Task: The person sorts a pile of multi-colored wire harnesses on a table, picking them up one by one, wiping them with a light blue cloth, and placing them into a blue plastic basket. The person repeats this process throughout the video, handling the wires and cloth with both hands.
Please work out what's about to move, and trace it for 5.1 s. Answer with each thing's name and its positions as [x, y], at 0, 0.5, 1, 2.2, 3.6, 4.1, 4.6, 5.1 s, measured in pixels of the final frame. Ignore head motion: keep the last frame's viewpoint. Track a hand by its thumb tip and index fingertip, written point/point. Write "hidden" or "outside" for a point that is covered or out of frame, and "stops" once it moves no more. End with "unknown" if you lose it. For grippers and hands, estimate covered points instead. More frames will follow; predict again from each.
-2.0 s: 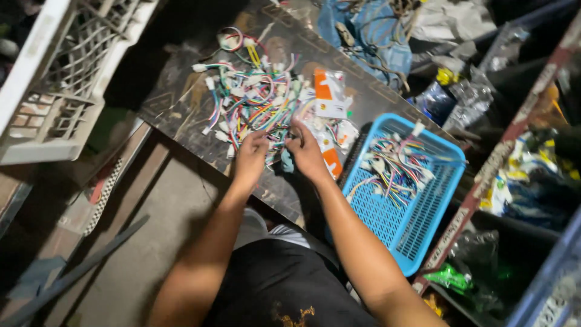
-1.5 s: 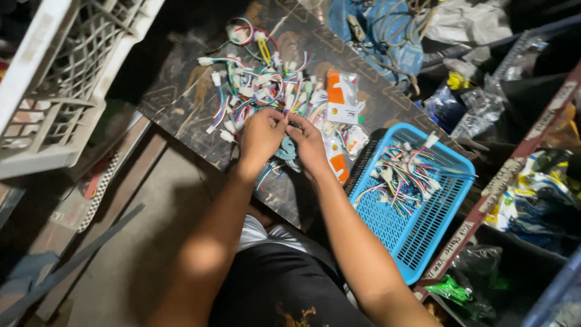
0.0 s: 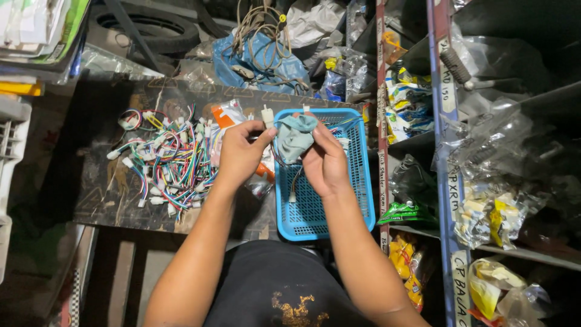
light blue cloth: [294, 136] [316, 130] [306, 157] [348, 138] [315, 171] [324, 166] [335, 150] [364, 131]
multicolored wire harness with white plug: [273, 139] [285, 142] [299, 151] [325, 140] [303, 138] [317, 132] [321, 133] [326, 146]
left hand: [273, 131]/[271, 130] [287, 132]/[281, 130] [299, 147]/[298, 148] [331, 145]/[329, 140] [282, 111]/[292, 113] [319, 134]/[317, 128] [324, 138]/[322, 132] [325, 149]/[325, 150]
right hand: [314, 131]/[307, 112] [336, 129]/[332, 110] [306, 152]/[302, 152] [365, 135]/[363, 142] [318, 168]/[318, 179] [324, 162]/[323, 176] [331, 148]/[324, 145] [386, 136]/[373, 122]

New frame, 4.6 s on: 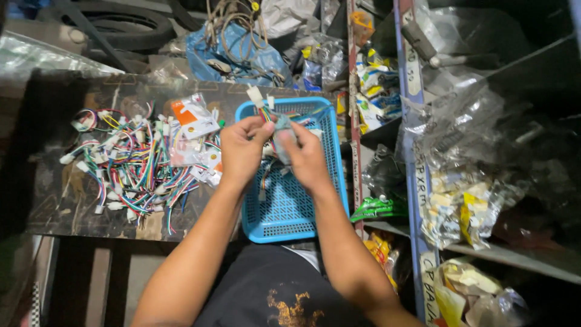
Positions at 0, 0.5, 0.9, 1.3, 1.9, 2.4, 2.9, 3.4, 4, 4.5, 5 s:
light blue cloth: [283, 138] [317, 115] [315, 124] [332, 129] [336, 129] [252, 182] [188, 182] [187, 193] [209, 155] [232, 163] [245, 165]
multicolored wire harness with white plug: [268, 120] [274, 133] [300, 161] [267, 140] [274, 159] hidden hidden hidden hidden hidden hidden
rainbow wire harness with white plug: hidden hidden hidden hidden hidden hidden hidden hidden [190, 152] [211, 143] [226, 133]
left hand: [273, 125]/[271, 119] [273, 137]/[274, 139] [295, 170]/[299, 169] [271, 137]/[267, 129] [265, 157]/[269, 164] [225, 163]/[230, 167] [168, 163]/[152, 144] [150, 164]/[151, 159] [192, 158]/[187, 154] [201, 127]/[213, 125] [230, 126]/[230, 116]
right hand: [276, 135]/[272, 132] [340, 119]/[327, 105] [319, 124]/[314, 116] [331, 132]/[334, 113] [338, 124]/[339, 121] [257, 174]/[256, 161] [188, 182]/[181, 163] [185, 185]/[189, 173] [204, 135]/[200, 138] [217, 161]/[229, 177] [239, 151]/[244, 166]

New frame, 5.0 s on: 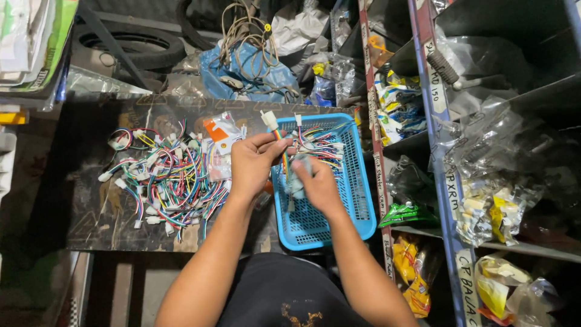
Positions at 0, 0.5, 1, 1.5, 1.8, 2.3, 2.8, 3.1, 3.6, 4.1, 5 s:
light blue cloth: [298, 176] [318, 165] [331, 152] [327, 145] [307, 162] [302, 165] [326, 188] [364, 152] [338, 169] [338, 181] [369, 151]
rainbow wire harness with white plug: [281, 148] [301, 174] [307, 168] [304, 157] [303, 162] [299, 158] [285, 143] [309, 150] [319, 148] [304, 152] [343, 167]
left hand: [285, 142]/[283, 133] [306, 167]/[307, 159] [310, 171]/[310, 161] [301, 164]/[301, 160] [299, 171]/[301, 167] [300, 146]/[307, 151] [274, 108]/[281, 110] [316, 121]/[322, 122] [336, 132]/[342, 130] [302, 124]/[307, 125] [352, 170]/[353, 174]
right hand: [293, 164]/[296, 177] [319, 136]/[307, 132] [321, 134]/[324, 133] [350, 129]/[327, 118] [304, 146]/[297, 160] [300, 161]/[304, 181] [325, 189]/[337, 202] [371, 142]/[359, 146] [334, 158]/[337, 175] [337, 177]/[341, 191] [368, 144]/[358, 157]

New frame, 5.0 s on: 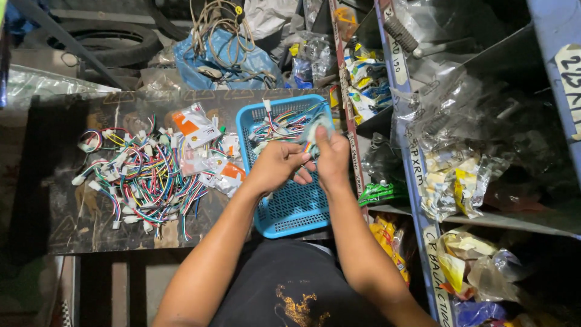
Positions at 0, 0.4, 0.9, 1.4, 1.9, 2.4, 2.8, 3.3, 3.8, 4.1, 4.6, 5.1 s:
light blue cloth: [319, 133] [330, 133] [317, 145] [341, 147] [272, 168] [193, 194] [175, 178] [169, 164] [231, 136] [251, 138] [291, 145] [289, 152]
rainbow wire harness with white plug: [306, 152] [304, 143] [307, 145] [282, 134] stops
red, white and blue wire harness with white plug: hidden hidden hidden hidden hidden hidden hidden [156, 149] [210, 143] [229, 140] [272, 157] [273, 162]
left hand: [308, 154]/[311, 159] [302, 145]/[309, 148] [304, 148]/[310, 152] [280, 150]/[282, 153] [227, 172]/[229, 170] [173, 185]/[169, 178] [171, 185]/[176, 184] [149, 151]/[149, 140] [202, 142]/[217, 147] [220, 136]/[226, 131] [261, 149]/[260, 147] [259, 153]/[260, 157]
right hand: [317, 125]/[309, 140] [359, 125]/[342, 112] [312, 130]/[311, 142] [354, 135]/[351, 133] [276, 156]/[273, 143] [180, 183]/[182, 170] [165, 165]/[169, 148] [158, 150]/[164, 132] [253, 120]/[241, 110] [261, 141]/[260, 127] [301, 139]/[301, 127] [300, 144]/[298, 133]

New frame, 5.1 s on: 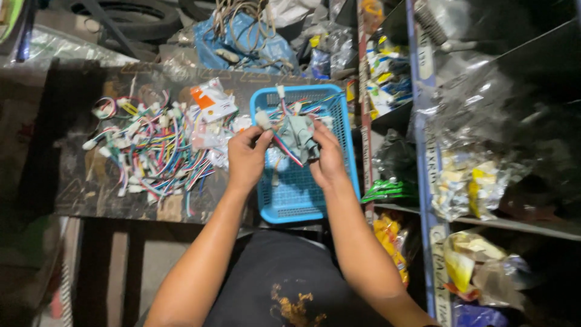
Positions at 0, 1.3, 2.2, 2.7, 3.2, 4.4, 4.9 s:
light blue cloth: [299, 137] [299, 152] [296, 155] [296, 155] [292, 152] [289, 151] [294, 154]
red, white and blue wire harness with white plug: [282, 144] [285, 123] [283, 124] [283, 127] [281, 127] [283, 130] [284, 136]
left hand: [270, 134]/[270, 138] [287, 126]/[283, 120] [284, 126]/[280, 121] [285, 122]/[283, 119] [283, 128]/[278, 117] [284, 133]/[281, 123] [270, 109]/[272, 104]
right hand: [310, 129]/[310, 118] [286, 142]/[289, 136] [286, 144]/[288, 141] [283, 147]/[284, 146] [282, 140]/[282, 140] [287, 134]/[280, 146] [289, 140]/[286, 154]

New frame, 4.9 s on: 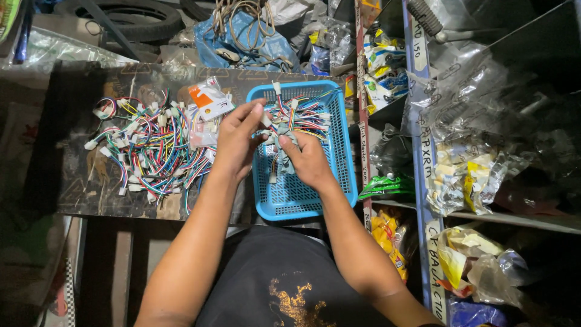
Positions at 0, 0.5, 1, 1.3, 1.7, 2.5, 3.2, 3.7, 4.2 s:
light blue cloth: [286, 153] [282, 148] [285, 147] [281, 151] [286, 150] [263, 105] [237, 125] [277, 146] [352, 152]
red, white and blue wire harness with white plug: [275, 134] [276, 133] [274, 120] [266, 119] [211, 106] [236, 144] [228, 165] [258, 154] hidden
left hand: [260, 107]/[263, 102] [272, 114]/[272, 109] [257, 106]/[261, 104] [266, 112]/[267, 118] [201, 88]/[205, 93] [237, 137]/[239, 138] [235, 146]/[238, 149] [256, 140]/[258, 140] [295, 156]/[288, 150]
right hand: [280, 139]/[278, 153] [278, 138]/[284, 157] [280, 135]/[286, 156] [275, 135]/[281, 155] [288, 137]/[282, 147] [301, 99]/[266, 85] [259, 119]/[242, 133] [274, 152]/[277, 127] [369, 138]/[363, 136]

